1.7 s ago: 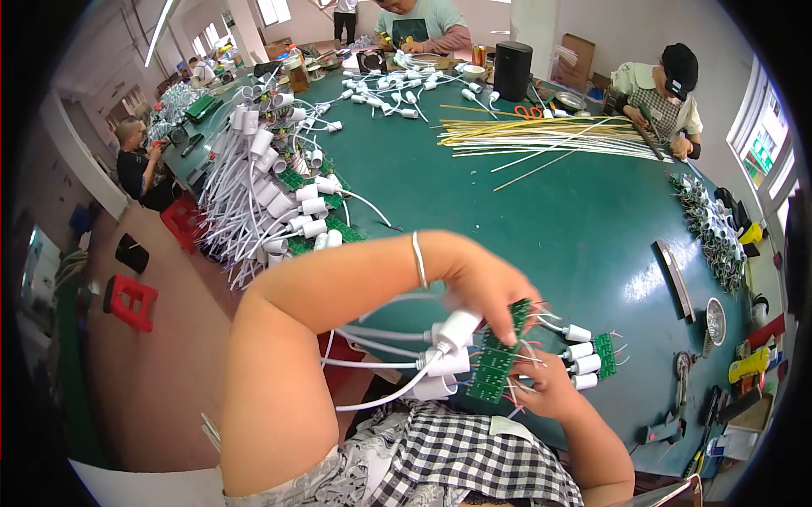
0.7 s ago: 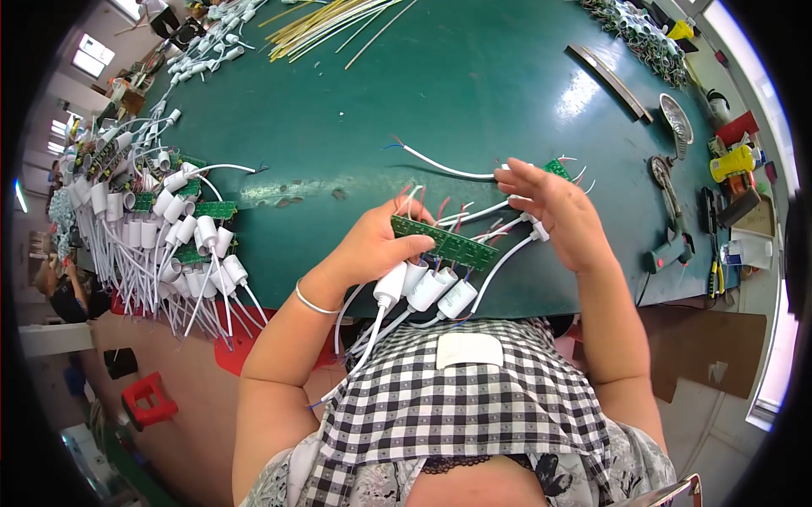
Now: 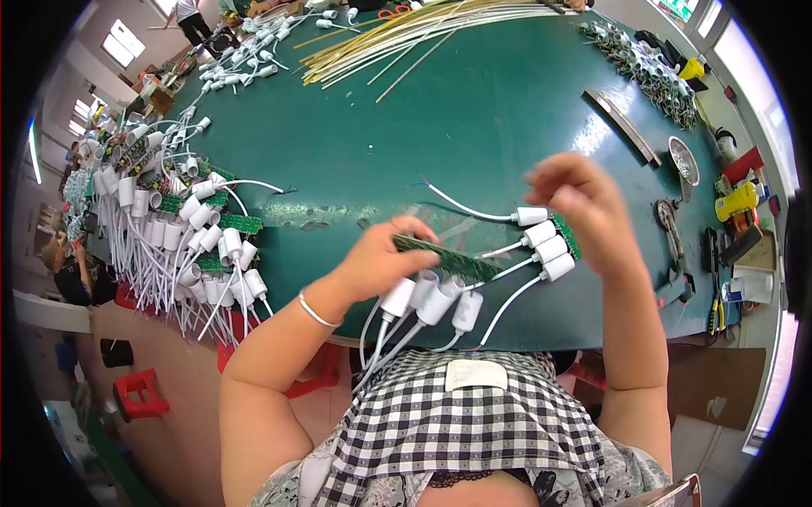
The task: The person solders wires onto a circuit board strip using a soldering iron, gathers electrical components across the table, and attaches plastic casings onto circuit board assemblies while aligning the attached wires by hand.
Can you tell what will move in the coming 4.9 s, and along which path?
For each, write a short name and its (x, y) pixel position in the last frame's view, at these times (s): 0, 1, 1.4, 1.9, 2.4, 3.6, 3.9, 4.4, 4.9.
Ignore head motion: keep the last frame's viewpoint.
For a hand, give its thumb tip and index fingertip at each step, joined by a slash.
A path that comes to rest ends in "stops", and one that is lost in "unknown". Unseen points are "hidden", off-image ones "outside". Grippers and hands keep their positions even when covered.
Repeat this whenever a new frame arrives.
green circuit strip with five white sockets: (438, 279) (389, 231) (396, 223) (378, 232) (388, 223) (403, 224) (364, 197) (393, 141) (391, 121)
left hand: (431, 259)/(433, 246) (384, 188)/(363, 161) (398, 153)/(412, 146) (331, 163)/(322, 165) (377, 194)/(375, 183) (395, 187)/(400, 182) (365, 150)/(366, 149) (440, 111)/(438, 110) (418, 96)/(414, 64)
right hand: (540, 206)/(530, 180) (479, 237)/(465, 228) (392, 179)/(390, 173) (421, 183)/(427, 181) (406, 202)/(411, 197) (393, 199)/(397, 199) (360, 155)/(353, 153) (418, 110)/(418, 105) (419, 84)/(449, 101)

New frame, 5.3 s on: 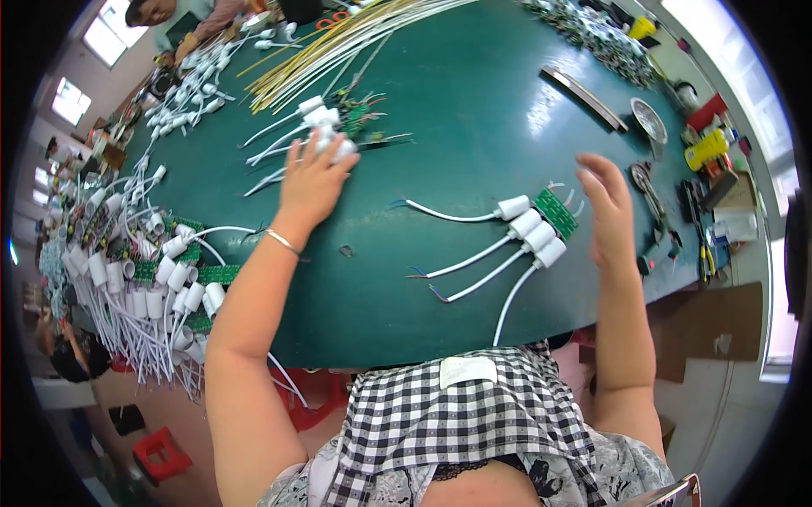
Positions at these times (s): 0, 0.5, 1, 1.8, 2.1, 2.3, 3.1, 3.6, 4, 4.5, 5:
green circuit strip with five white sockets: (336, 127) (322, 137) stops
short green circuit board with four white sockets: (542, 223) (535, 218) (456, 234) (426, 242) (406, 239) (342, 161) (306, 115) stops
long green circuit strip with white sockets: hidden hidden hidden hidden hidden hidden (54, 221) (207, 236) (397, 289) (484, 285) (474, 333)
left hand: (343, 176)/(352, 158) (521, 188)/(511, 167) (469, 200)/(475, 184) (413, 190)/(429, 183) (412, 179)/(423, 179) (379, 105)/(373, 96) (71, 218)/(62, 217) (260, 334)/(250, 298) (466, 373)/(465, 357) (467, 269)/(462, 254) (475, 312)/(447, 294)
right hand: (585, 173)/(582, 155) (556, 218)/(570, 214) (470, 203)/(456, 193) (422, 208)/(421, 193) (397, 206)/(397, 198) (350, 112)/(344, 107) (407, 136)/(404, 135) (394, 124)/(310, 165) (432, 291)/(394, 244) (461, 269)/(466, 232) (498, 289)/(490, 284)

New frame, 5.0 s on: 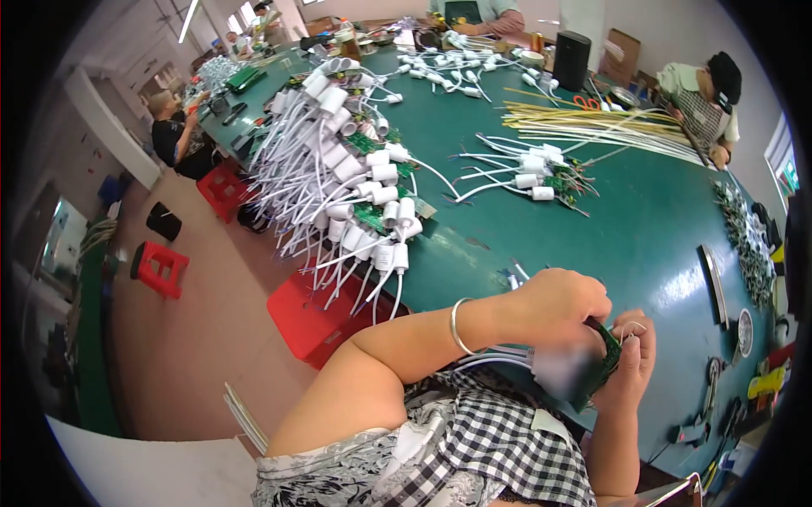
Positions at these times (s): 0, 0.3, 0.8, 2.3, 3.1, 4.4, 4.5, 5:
long green circuit strip with white sockets: (584, 364) (580, 358) (576, 361) (584, 357) (574, 347) (561, 349) (557, 349) (548, 361)
left hand: (594, 350)/(586, 327) (600, 332)/(588, 313) (593, 331)/(584, 311) (606, 345)/(601, 318) (576, 329)/(570, 312) (548, 338)/(555, 336) (544, 346)/(555, 336) (562, 335)/(551, 326)
right hand: (624, 338)/(615, 337) (632, 313)/(625, 315) (614, 318)/(620, 324) (648, 315)/(657, 307) (649, 333)/(663, 308) (571, 384)/(583, 366) (562, 384)/(573, 371) (623, 356)/(620, 360)

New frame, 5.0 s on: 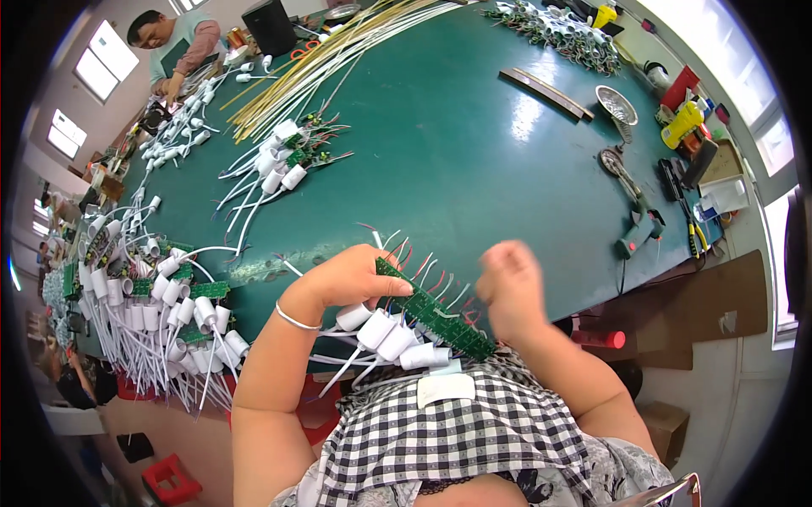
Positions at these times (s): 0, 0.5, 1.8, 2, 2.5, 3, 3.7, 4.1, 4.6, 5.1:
long green circuit strip with white sockets: (419, 319) (419, 319) (404, 328) (418, 325) (422, 321) (424, 322) (433, 316) (430, 319) (426, 318) (425, 311)
left hand: (407, 289)/(395, 285) (410, 285)/(393, 283) (384, 315)/(378, 298) (393, 305)/(385, 292) (401, 292)/(392, 286) (407, 294)/(393, 289) (412, 286)/(397, 280) (414, 288)/(394, 279) (403, 283)/(393, 275) (400, 272)/(390, 267)
right hand: (488, 253)/(489, 257) (449, 317)/(455, 303) (458, 344)/(467, 336) (477, 314)/(488, 316) (481, 338)/(488, 328) (479, 330)/(485, 308) (492, 310)/(491, 307) (510, 299)/(514, 279) (528, 319)/(520, 298) (547, 294)/(540, 291)

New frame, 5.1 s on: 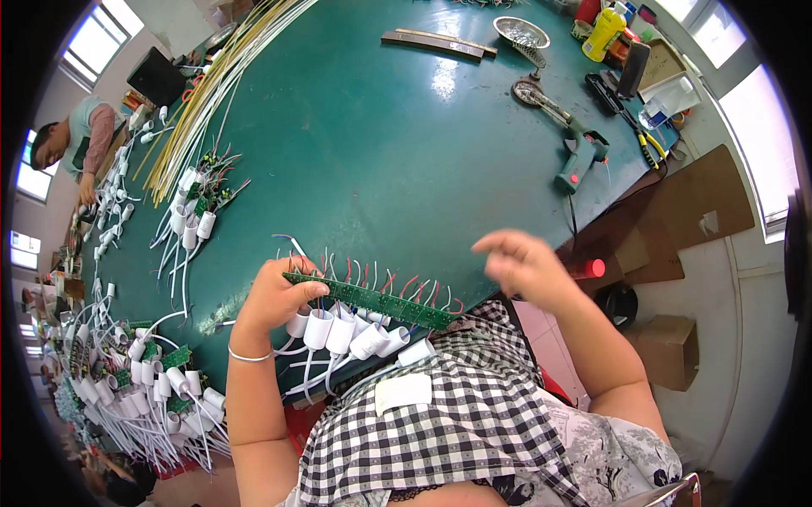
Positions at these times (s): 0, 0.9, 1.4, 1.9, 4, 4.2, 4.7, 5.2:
long green circuit strip with white sockets: (364, 317) (349, 233) (298, 244) (280, 253) (230, 259) (188, 232) (214, 227) (205, 235)
snapped-off green circuit board section with four white sockets: hidden hidden (382, 203) (382, 203) (382, 203) (382, 203) (382, 203) (358, 212)
left hand: (324, 287)/(315, 284) (302, 214)/(292, 222) (258, 230)/(265, 230) (253, 250)/(255, 225) (199, 224)/(207, 212) (185, 183)/(174, 149) (202, 166)/(194, 148) (355, 178)/(343, 177)
right hand: (483, 264)/(479, 259) (390, 215)/(400, 206) (343, 208)/(335, 175) (284, 219)/(288, 219) (195, 242)/(196, 235) (175, 192)/(182, 184) (322, 133)/(328, 105) (387, 179)/(377, 167)

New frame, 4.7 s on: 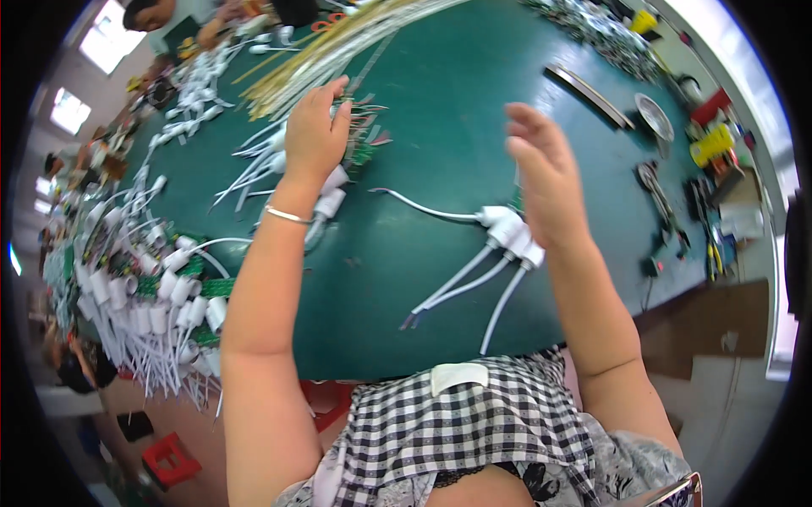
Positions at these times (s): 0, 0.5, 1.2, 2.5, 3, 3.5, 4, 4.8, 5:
snapped-off green circuit board section with four white sockets: (520, 223) (501, 222) (477, 241) (328, 176) (311, 133) stops
long green circuit strip with white sockets: hidden hidden hidden hidden hidden (70, 233) (110, 188) (442, 409) (453, 363)
left hand: (350, 104)/(346, 82) (507, 190)/(493, 184) (494, 205)/(500, 193) (368, 111)/(355, 72) (280, 67)/(282, 28) (67, 239)/(62, 232) (50, 238)/(38, 208) (457, 443)/(430, 448) (450, 367)/(451, 341)
right hand: (514, 142)/(515, 115) (534, 205)/(524, 189) (492, 208)/(476, 195) (320, 128)/(314, 120) (378, 106)/(400, 86) (388, 137)/(379, 125) (358, 69)/(287, 75) (483, 408)/(460, 412) (502, 361)/(480, 332)

